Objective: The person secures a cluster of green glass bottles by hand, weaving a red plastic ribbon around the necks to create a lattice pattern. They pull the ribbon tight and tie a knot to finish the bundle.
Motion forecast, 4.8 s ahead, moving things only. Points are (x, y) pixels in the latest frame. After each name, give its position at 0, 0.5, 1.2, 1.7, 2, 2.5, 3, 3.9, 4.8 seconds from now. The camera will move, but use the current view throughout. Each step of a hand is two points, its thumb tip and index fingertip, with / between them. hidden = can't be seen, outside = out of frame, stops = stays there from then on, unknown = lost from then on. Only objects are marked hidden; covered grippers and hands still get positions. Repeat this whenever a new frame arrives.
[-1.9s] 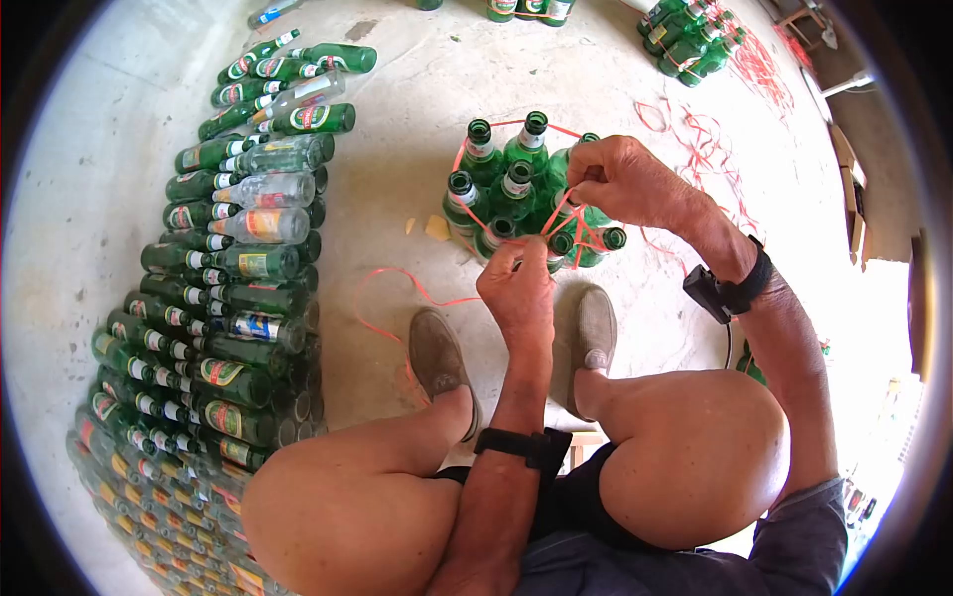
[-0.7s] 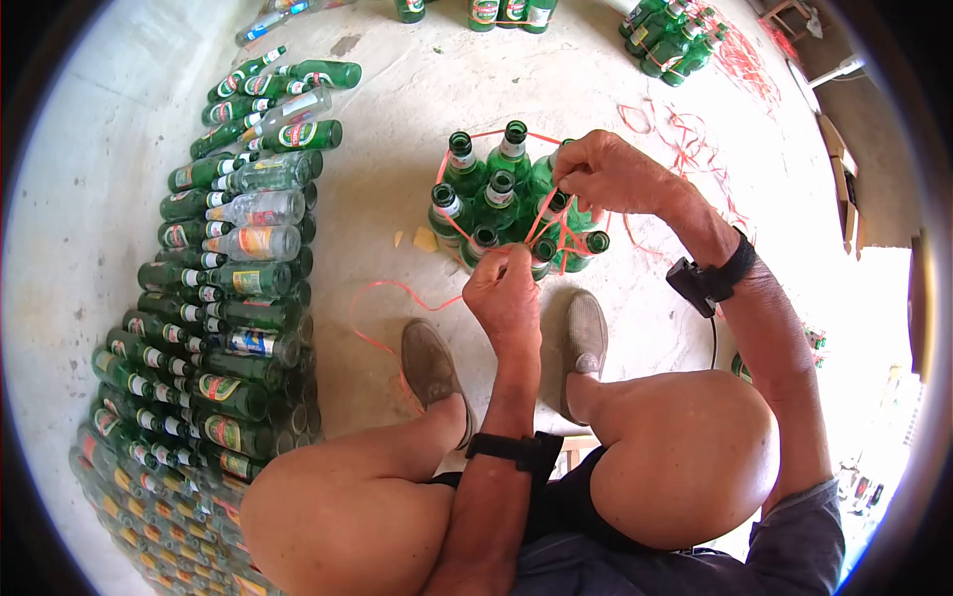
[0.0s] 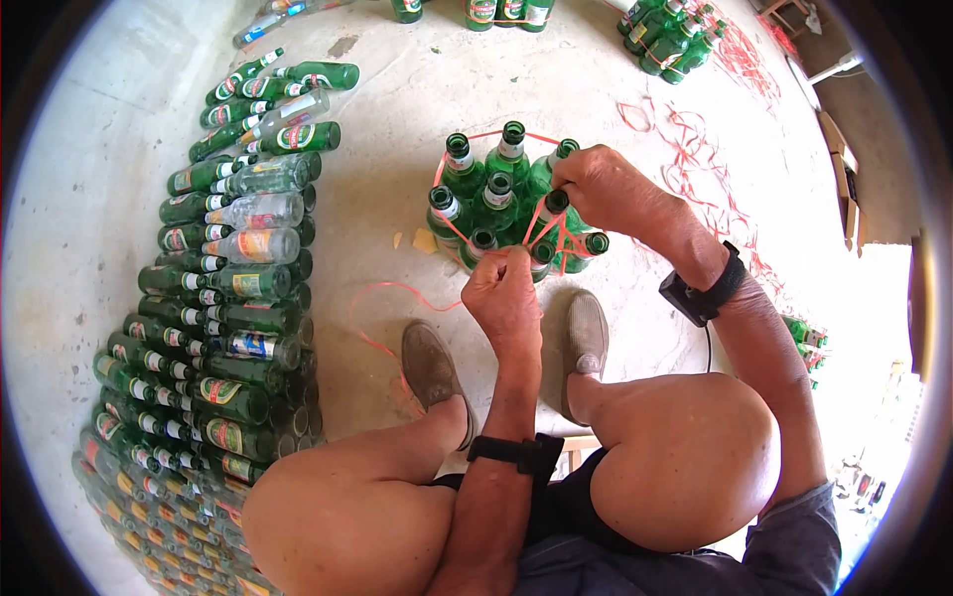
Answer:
red plastic ribbon: (533, 237) (530, 241) (522, 251) (516, 251) (514, 250) (513, 251) (520, 247) (515, 249) (534, 247)
left hand: (521, 251)/(527, 251) (517, 253)/(523, 254) (503, 255)/(509, 272) (494, 258)/(497, 259) (488, 259)/(489, 258) (486, 258)/(479, 252) (489, 254)/(472, 239) (487, 257)/(477, 253) (511, 268)/(502, 248)
right hand: (571, 186)/(564, 187) (571, 190)/(557, 194) (550, 252)/(548, 218) (538, 268)/(540, 242) (539, 269)/(540, 242) (539, 273)/(543, 240) (585, 279)/(598, 237) (574, 260)/(586, 235) (596, 237)/(600, 208)

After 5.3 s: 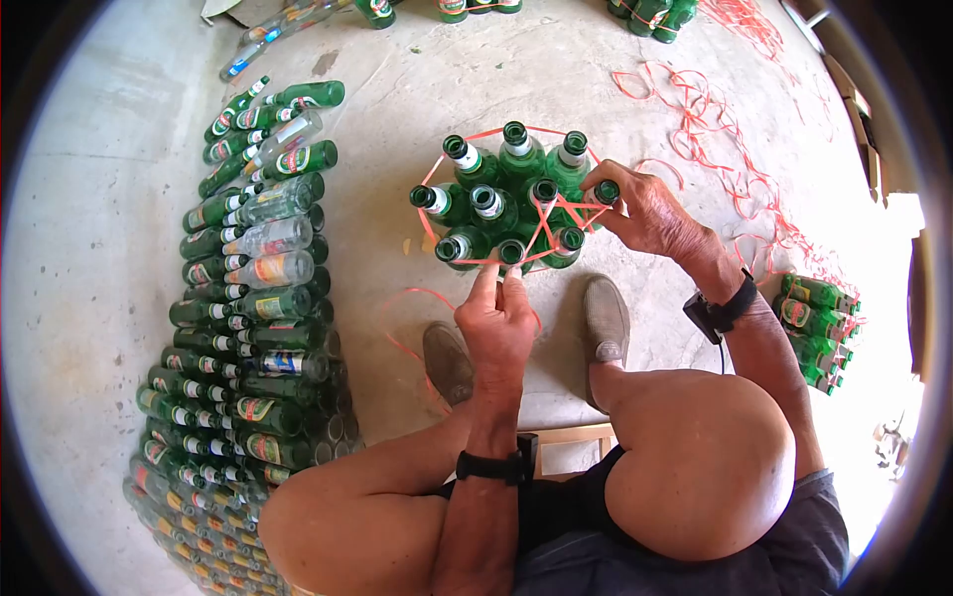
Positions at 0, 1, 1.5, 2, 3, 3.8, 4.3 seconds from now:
left hand: (513, 274)/(504, 253) (512, 278)/(501, 256) (519, 280)/(521, 282) (522, 260)/(523, 261) (507, 218)/(507, 218) (493, 222)/(491, 220) (483, 234)/(481, 232)
right hand: (592, 212)/(595, 188) (592, 210)/(587, 178) (599, 216)/(592, 161) (605, 251)/(598, 191) (575, 251)/(563, 231) stops

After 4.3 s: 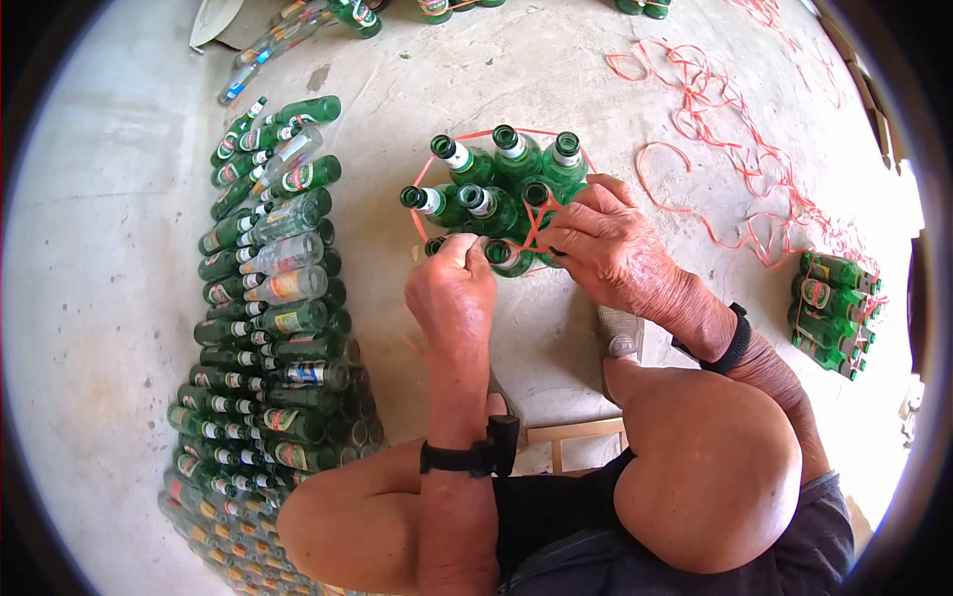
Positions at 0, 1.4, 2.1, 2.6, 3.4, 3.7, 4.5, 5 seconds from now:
red plastic ribbon: (524, 246) (499, 246) (487, 266) (489, 268) (486, 269) (485, 265) (468, 260) (466, 259)
left hand: (476, 242)/(474, 240) (469, 257)/(469, 254) (478, 265)/(477, 267) (478, 266)/(478, 267) (481, 272)/(480, 271) (481, 268)/(482, 268) (472, 253)/(476, 263) (461, 249)/(474, 269)
right hand: (566, 258)/(547, 239) (547, 262)/(526, 248) (532, 261)/(535, 256) (523, 248)/(530, 251) (524, 246)/(532, 250) (523, 246)/(532, 251) (503, 254)/(478, 265) (499, 250)/(478, 267)

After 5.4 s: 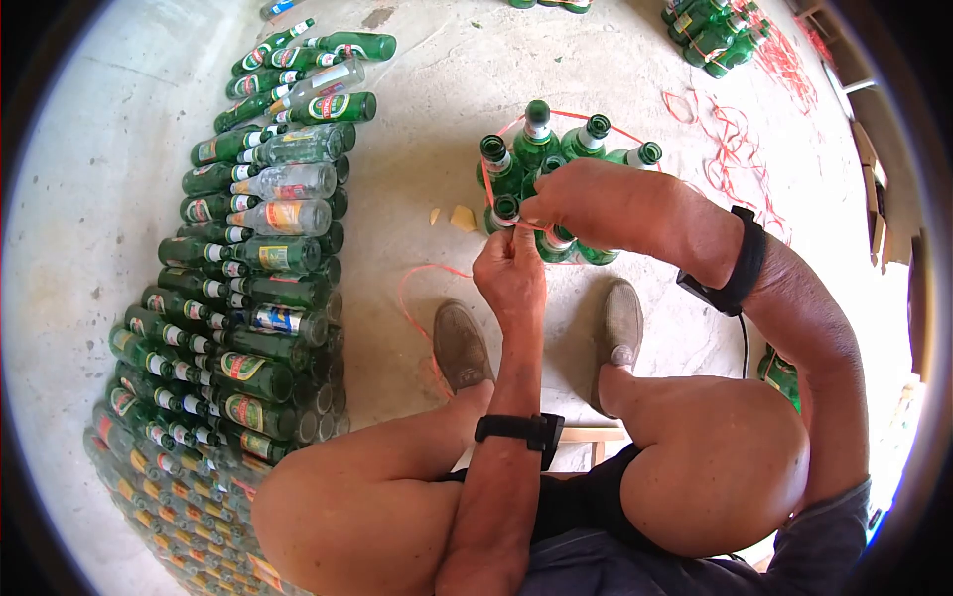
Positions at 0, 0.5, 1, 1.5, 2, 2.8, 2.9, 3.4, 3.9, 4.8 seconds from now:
red plastic ribbon: (529, 225) (535, 227) (543, 223) (545, 215) (548, 202) (551, 193) (551, 194) (546, 206) (542, 222) (538, 227)
left hand: (524, 219)/(527, 247) (532, 219)/(537, 249) (526, 222)/(534, 248) (535, 224)/(539, 226) (546, 215)/(547, 211) (542, 213)/(553, 225) (542, 215)/(551, 226) (536, 221)/(542, 224) (526, 240)/(531, 245) (522, 243)/(518, 266)
right hand: (564, 227)/(550, 226) (560, 215)/(560, 210) (548, 202)/(550, 201) (554, 178)/(555, 175) (558, 170)/(561, 163) (563, 146)/(557, 156) (561, 147)/(554, 155) (562, 151)/(552, 154) (567, 162)/(571, 164) (555, 229)/(557, 162)

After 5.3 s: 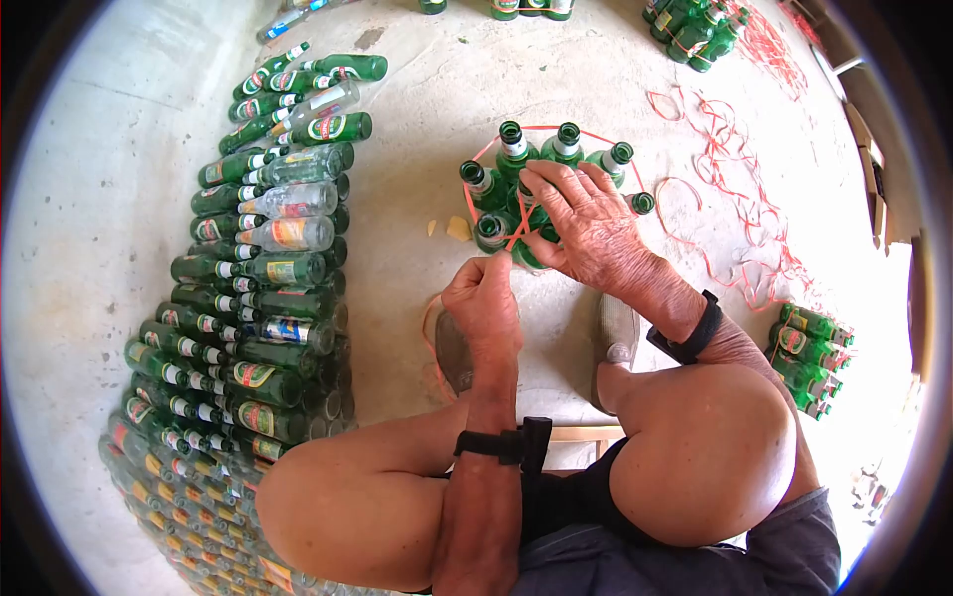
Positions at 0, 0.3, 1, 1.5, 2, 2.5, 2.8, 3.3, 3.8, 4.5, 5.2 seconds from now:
red plastic ribbon: (520, 231) (521, 232) (526, 233) (525, 236) (526, 239) (530, 243) (534, 245) (539, 245) (532, 240) (523, 236) (509, 234)
left hand: (499, 253)/(497, 274) (502, 256)/(499, 277) (508, 260)/(507, 282) (504, 265)/(505, 288) (509, 268)/(510, 291) (516, 271)/(517, 294) (515, 272)/(515, 296) (511, 248)/(506, 265) (496, 222)/(482, 241) (493, 210)/(478, 223) (475, 216)/(468, 226)
right hand: (533, 235)/(531, 174) (536, 237)/(532, 176) (550, 252)/(554, 213) (549, 252)/(557, 225) (549, 253)/(562, 230) (554, 254)/(563, 232) (557, 255)/(565, 232) (559, 257)/(567, 236) (559, 258)/(565, 233) (560, 252)/(565, 228) (560, 252)/(561, 223)

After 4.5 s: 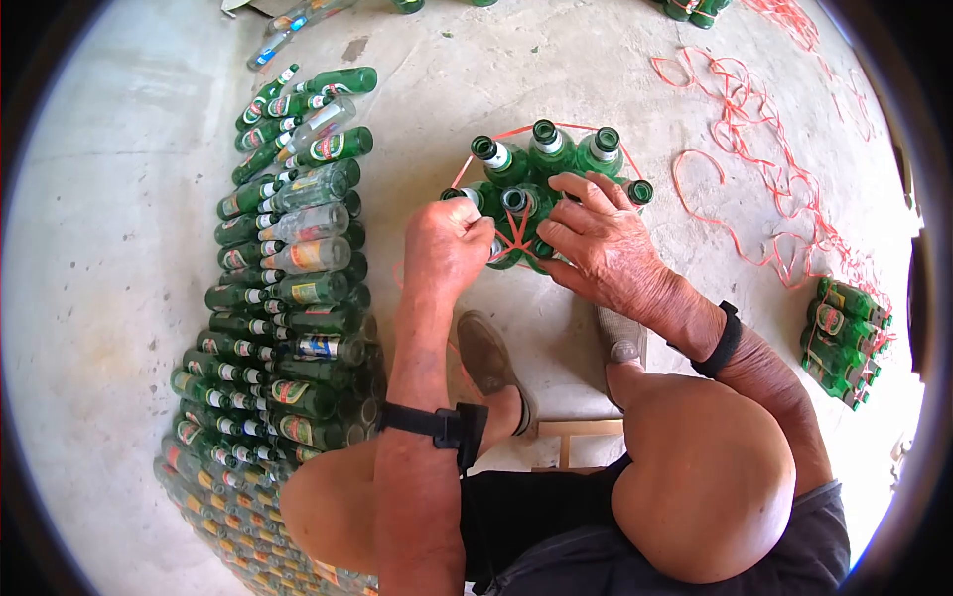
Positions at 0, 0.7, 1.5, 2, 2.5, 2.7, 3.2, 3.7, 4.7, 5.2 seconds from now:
red plastic ribbon: (517, 246) (504, 244) (492, 243) (495, 244) (483, 239) (480, 232) (476, 230) (473, 229) (471, 228) (468, 222)
left hand: (483, 223)/(468, 238) (466, 230)/(461, 241) (451, 249)/(452, 256) (454, 254)/(456, 262) (464, 239)/(465, 247) (467, 234)/(466, 237) (472, 233)/(473, 236) (477, 216)/(481, 225) (473, 210)/(476, 223) (466, 216)/(474, 219)
right hand: (553, 262)/(554, 238) (553, 262)/(549, 232) (549, 263)/(552, 240) (549, 262)/(549, 236) (549, 263)/(549, 236) (541, 258)/(538, 228) (500, 222)/(493, 218) (485, 226)/(470, 235) (484, 224)/(477, 220) (495, 209)/(508, 202)

